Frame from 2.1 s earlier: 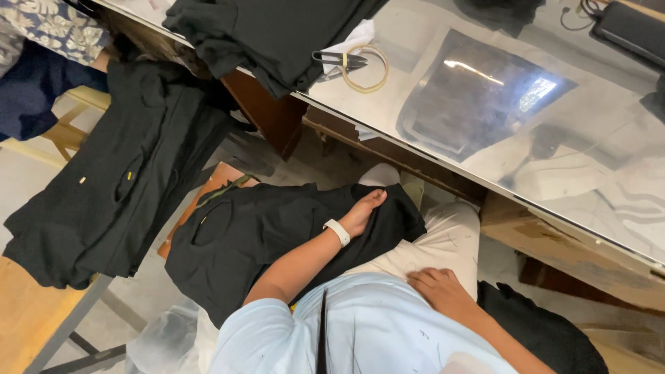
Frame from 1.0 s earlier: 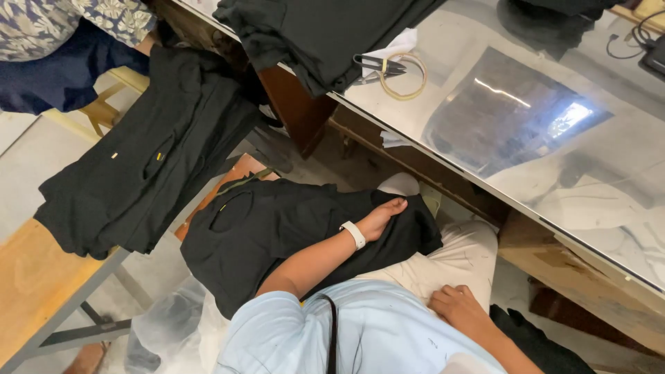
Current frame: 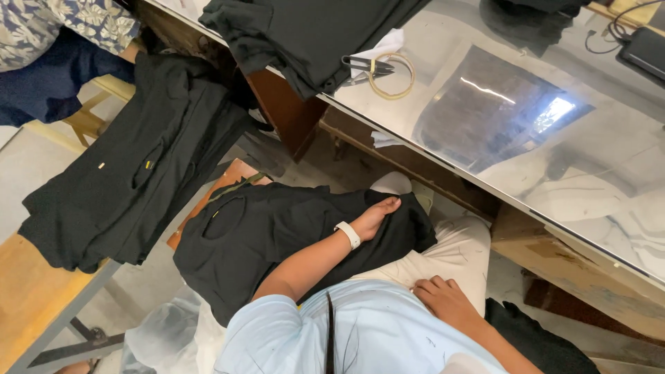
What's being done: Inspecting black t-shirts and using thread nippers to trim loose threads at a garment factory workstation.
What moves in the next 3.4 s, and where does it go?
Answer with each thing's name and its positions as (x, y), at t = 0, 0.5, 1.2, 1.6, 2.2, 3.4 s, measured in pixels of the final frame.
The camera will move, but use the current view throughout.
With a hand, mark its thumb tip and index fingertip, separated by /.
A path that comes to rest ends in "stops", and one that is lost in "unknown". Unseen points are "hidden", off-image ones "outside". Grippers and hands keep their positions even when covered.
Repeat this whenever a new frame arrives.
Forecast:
right hand: (419, 304)/(413, 298) (421, 313)/(419, 306) (415, 306)/(411, 282) (417, 301)/(423, 282) (421, 297)/(434, 294) (421, 238)/(429, 238)

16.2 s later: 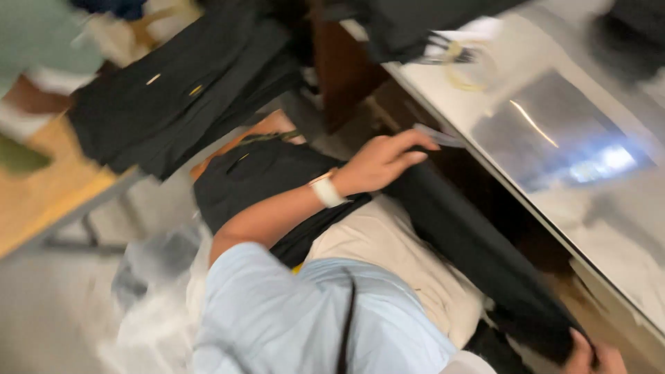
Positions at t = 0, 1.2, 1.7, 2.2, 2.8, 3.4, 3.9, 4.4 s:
black t-shirt: (457, 234) (558, 261) (632, 213) outside (605, 192) (629, 177) (644, 172) (618, 186)
left hand: (421, 153)/(435, 147) (428, 98)/(433, 82) outside outside (659, 62)/outside (656, 56)/(632, 61) outside outside

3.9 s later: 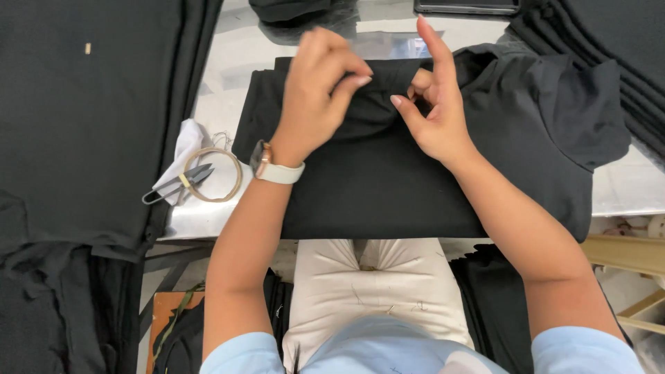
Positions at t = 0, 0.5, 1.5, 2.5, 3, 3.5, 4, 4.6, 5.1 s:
black t-shirt: (410, 166) (412, 173) (394, 173) (425, 175) (420, 176) (430, 174) (411, 164) (413, 155) (419, 154)
black thread nippers: (180, 183) (180, 183) (180, 183) (357, 83) (368, 81) (326, 61) (300, 66) (284, 67) (305, 43)
left hand: (361, 65)/(362, 71) (373, 73)/(370, 82) (220, 112)/(221, 103) (365, 89)/(345, 74) (374, 85)/(354, 73) (343, 73)/(332, 64) (319, 66)/(307, 75) (323, 71)/(292, 73) (331, 44)/(309, 44)
right hand: (395, 91)/(424, 27) (390, 101)/(403, 42) (386, 94)/(410, 33) (383, 105)/(405, 36) (381, 106)/(399, 41) (381, 101)/(398, 48) (391, 90)/(399, 54) (399, 86)/(412, 49) (483, 41)/(485, 39)

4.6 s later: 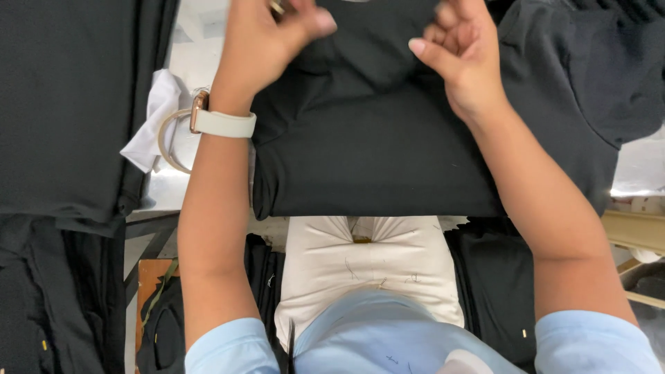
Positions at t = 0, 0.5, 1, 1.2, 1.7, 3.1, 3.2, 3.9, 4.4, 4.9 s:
black thread nippers: (276, 7) outside outside outside outside outside outside outside outside outside
left hand: (324, 15)/(287, 15) outside outside/(378, 1) outside (403, 14)/(379, 13) outside outside outside outside (399, 11)/(380, 3)
right hand: (415, 39)/outside outside (411, 17)/(410, 20) outside/(424, 6) outside outside outside outside/(417, 6) outside/(423, 2) outside

